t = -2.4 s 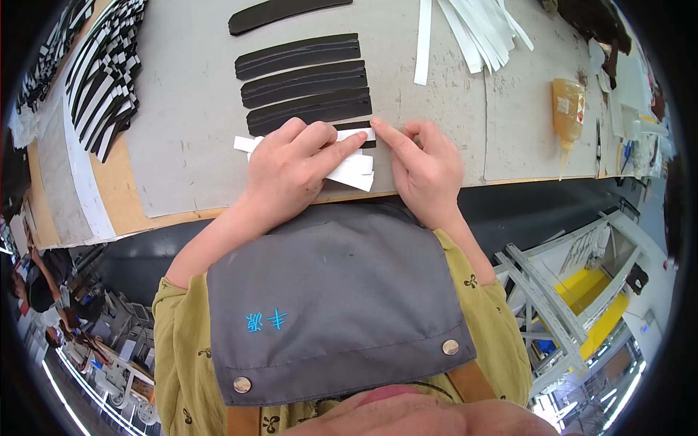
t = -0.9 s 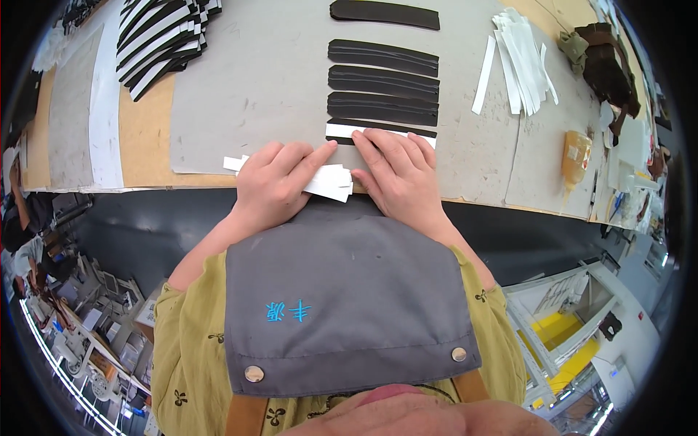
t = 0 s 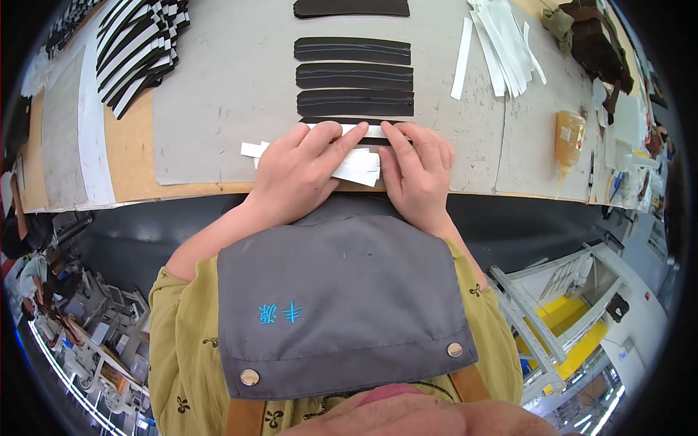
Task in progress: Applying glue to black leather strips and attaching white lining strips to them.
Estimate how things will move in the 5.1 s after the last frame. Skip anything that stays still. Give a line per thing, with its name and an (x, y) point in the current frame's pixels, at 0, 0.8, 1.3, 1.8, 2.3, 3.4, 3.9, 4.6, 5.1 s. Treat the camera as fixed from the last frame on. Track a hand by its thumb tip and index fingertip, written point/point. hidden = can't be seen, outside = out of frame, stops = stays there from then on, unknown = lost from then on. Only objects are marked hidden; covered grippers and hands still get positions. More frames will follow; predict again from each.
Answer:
bundle of white lining strips: (333, 163) (302, 165) (263, 149) (312, 168) (289, 163) (286, 152) (290, 151) (284, 152) (328, 151)
white lining strip: (462, 58) (463, 53) (429, 68) (349, 164) (330, 114) (320, 104) (338, 104) (352, 104) (359, 99)
left hand: (326, 166)/(364, 128) (296, 154)/(321, 127) (293, 148)/(308, 140) (327, 176)/(334, 149) (279, 158)/(303, 126) (273, 149)/(302, 112) (273, 151)/(306, 114) (268, 149)/(299, 113) (306, 144)/(352, 112)
right hand: (385, 151)/(386, 127) (465, 63)/(480, 59) (443, 99)/(449, 96) (351, 180)/(354, 170) (338, 115)/(346, 113) (335, 106)/(351, 113) (353, 104)/(368, 110) (388, 104)/(403, 110) (413, 135)/(424, 133)

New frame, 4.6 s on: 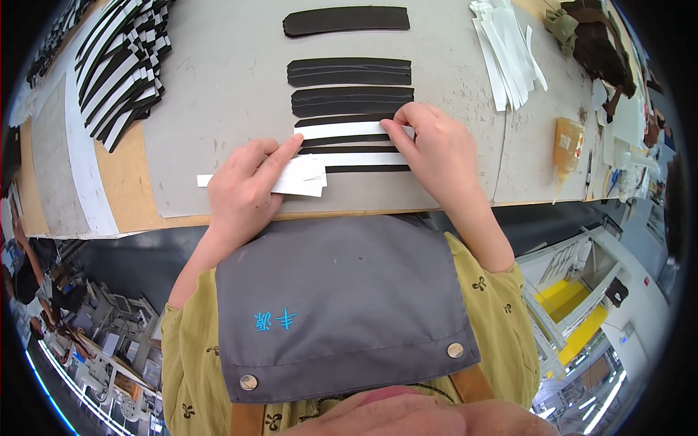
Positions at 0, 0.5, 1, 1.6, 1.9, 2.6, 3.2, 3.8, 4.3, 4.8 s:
bundle of white lining strips: (286, 177) (330, 176) (355, 165) (357, 164) (356, 169) (293, 187) (288, 183) (271, 170) (281, 167) (296, 159)
white lining strip: (352, 129) (356, 126) (368, 125) (367, 125) (368, 127) (358, 126) (355, 127) stops
white lining strip: hidden hidden hidden hidden hidden hidden hidden hidden (321, 189) (358, 165)
left hand: (269, 172)/(297, 138) (307, 169)/(353, 137) (351, 155)/(382, 130) (352, 156)/(384, 127) (344, 162)/(379, 134) (281, 183)/(306, 143) (279, 181)/(302, 143) (276, 165)/(285, 127) (299, 150)/(329, 168) (343, 168)/(334, 171)
right hand: (388, 123)/(403, 127) (413, 153)/(425, 151) (401, 165)/(402, 139) (403, 164)/(402, 139) (398, 164)/(404, 132) (329, 177)/(321, 133) (380, 155)/(390, 119) (409, 152)/(420, 121) (440, 305)/(382, 279) (373, 170)/(370, 159)

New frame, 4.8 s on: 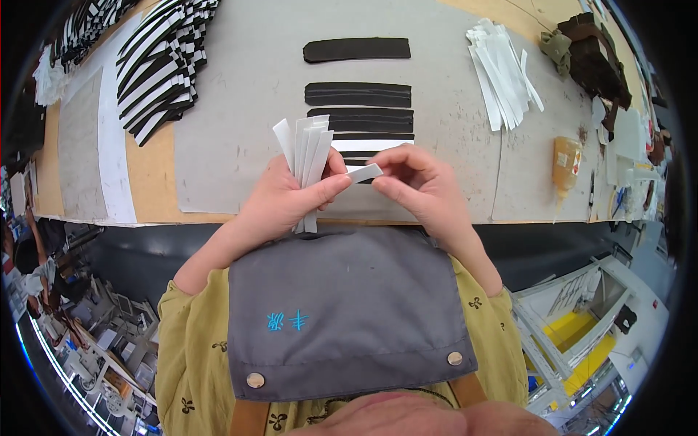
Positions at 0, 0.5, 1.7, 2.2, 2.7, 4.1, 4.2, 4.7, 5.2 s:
bundle of white lining strips: (306, 166) (315, 177) (303, 170) (301, 165) (299, 164) (357, 154) (361, 154) (362, 155) (321, 159)
white lining strip: (360, 174) (435, 142) (327, 124) (348, 126) (361, 125) (369, 124) (371, 124) (370, 124) (359, 126)
left hand: (346, 176)/(338, 180) (321, 179)/(324, 171) (294, 166)/(316, 134) (284, 164)/(315, 128) (283, 161)/(312, 127) (345, 153)/(386, 121) (349, 153)/(387, 120) (352, 152)/(389, 126) (301, 158)/(339, 123)
right hand: (373, 180)/(371, 171) (433, 133)/(428, 124) (332, 120)/(349, 124) (342, 124)/(360, 124) (392, 120)/(409, 124) (410, 149)/(416, 113) (410, 149)/(417, 114) (408, 148)/(411, 118) (407, 148)/(406, 127)

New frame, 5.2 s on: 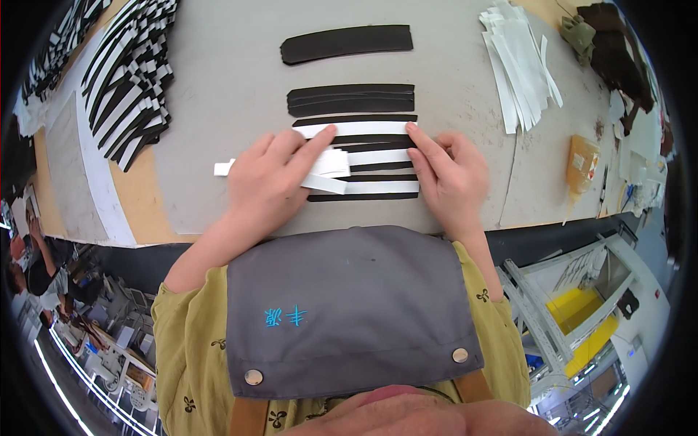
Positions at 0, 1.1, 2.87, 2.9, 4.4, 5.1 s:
bundle of white lining strips: (314, 170) (295, 177) (293, 156) (293, 157) (281, 150) (337, 144)
white lining strip: hidden (314, 193) (323, 102) (322, 102) (352, 100) (356, 96)
left hand: (293, 168)/(332, 129) (320, 167)/(341, 174) (279, 153)/(300, 119) (279, 153)/(300, 119) (267, 148)/(292, 109) (322, 141)/(354, 108)
right hand: (410, 151)/(410, 128) (337, 171)/(339, 165) (328, 99)/(343, 101) (327, 99)/(342, 101) (388, 92)/(406, 98) (414, 136)/(423, 123)

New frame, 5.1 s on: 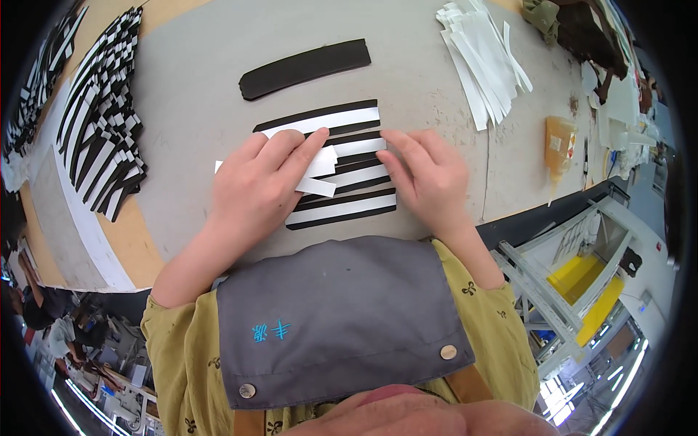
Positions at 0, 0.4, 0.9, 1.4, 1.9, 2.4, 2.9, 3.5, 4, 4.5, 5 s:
bundle of white lining strips: (309, 171) (325, 159) (329, 160) (277, 166) (338, 236) (500, 179) (493, 181) (491, 185) (491, 185) (490, 183) (481, 173)
black leather strip: (341, 209) (341, 209) (341, 209) (341, 209) (341, 209) (341, 209) (341, 209) (335, 189) (333, 171) (316, 137) (323, 96)
black leather strip: (344, 179) (344, 179) (344, 179) (344, 179) (344, 179) (344, 179) (344, 179) (344, 179) (324, 148) (311, 126) (321, 90)
black leather strip: (344, 148) (344, 148) (344, 148) (344, 148) (344, 148) (344, 148) (344, 148) (344, 148) (344, 148) (309, 119) (319, 86)
black leather strip: (320, 120) (320, 120) (320, 120) (320, 120) (320, 120) (320, 120) (320, 120) (320, 120) (320, 120) (320, 120) (319, 92)
white lining strip: (341, 209) (341, 209) (341, 209) (341, 209) (341, 209) (341, 209) (341, 209) (339, 195) (339, 181) (325, 149) (325, 107)
white lining strip: (344, 179) (344, 179) (344, 179) (344, 179) (344, 179) (344, 179) (344, 179) (344, 179) (323, 146) hidden hidden
white lining strip: (320, 121) (325, 119) (324, 119) (317, 123) (339, 136) (339, 136) (339, 136) (339, 136) (339, 136) (339, 136) hidden
left hand: (294, 169)/(319, 133) (314, 162)/(337, 123) (307, 161)/(344, 121) (257, 173)/(287, 128) (384, 223)/(393, 158) (345, 154)/(321, 92) (351, 193)/(353, 149) (318, 198)/(317, 178) (315, 185)/(313, 168) (301, 155)/(298, 132) (292, 112)/(291, 91)
right hand: (384, 150)/(391, 136) (375, 154)/(376, 132) (375, 153)/(374, 130) (377, 149)/(373, 120) (349, 238)/(353, 166) (481, 155)/(483, 147) (467, 157)/(467, 148) (464, 157)/(462, 149) (462, 159)/(459, 149) (460, 159)/(457, 150) (462, 147)/(460, 143)

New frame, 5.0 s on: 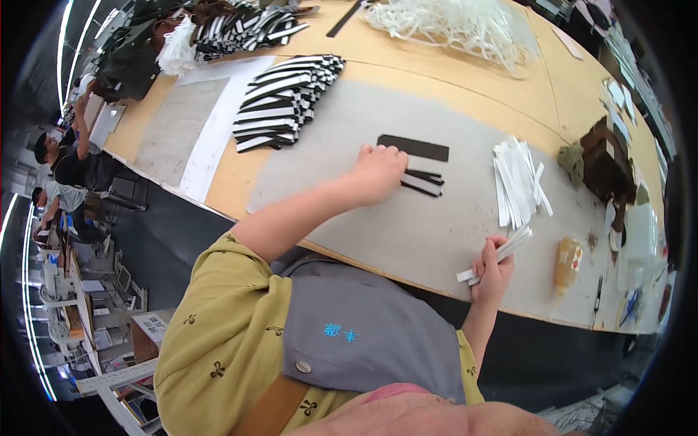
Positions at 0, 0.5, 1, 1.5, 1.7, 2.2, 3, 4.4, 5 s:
bundle of white lining strips: (496, 256) (499, 255) (501, 255) (508, 245) (502, 238) (500, 246) stops
black leather strip: (412, 183) (365, 133) (312, 62) (312, 62) (312, 62) (312, 62) hidden hidden hidden
black leather strip: (412, 181) (364, 132) (312, 61) (312, 61) (312, 61) (312, 61) hidden hidden hidden
black leather strip: (412, 178) (364, 130) (312, 60) (312, 60) (312, 60) (312, 60) hidden hidden hidden
black leather strip: (412, 174) (364, 127) (312, 59) (312, 59) (312, 59) (312, 59) hidden hidden hidden
white lining strip: (412, 183) (361, 131) hidden hidden hidden hidden hidden hidden hidden
stack of black leather strips: (413, 147) (413, 147) (413, 147) (413, 147) (417, 158) (408, 184) (396, 183) (392, 176) (395, 177)
black leather strip: hidden hidden hidden hidden hidden hidden hidden (393, 187) (391, 216)
left hand: (391, 179)/(397, 166) (345, 136)/(356, 122) (289, 66)/(291, 46) (400, 158)/(411, 127) (401, 167)/(415, 145) (391, 193)/(409, 172) (372, 157)/(384, 142) (378, 181)/(384, 165) (377, 179)/(386, 161)
right hand: (489, 241)/(489, 239) (493, 240)/(494, 238) (492, 242)/(496, 241) (494, 243)/(505, 240) (493, 245)/(516, 227) (405, 242)/(403, 216) (412, 201)/(409, 187) (411, 191)/(411, 187) (418, 197)/(420, 183)

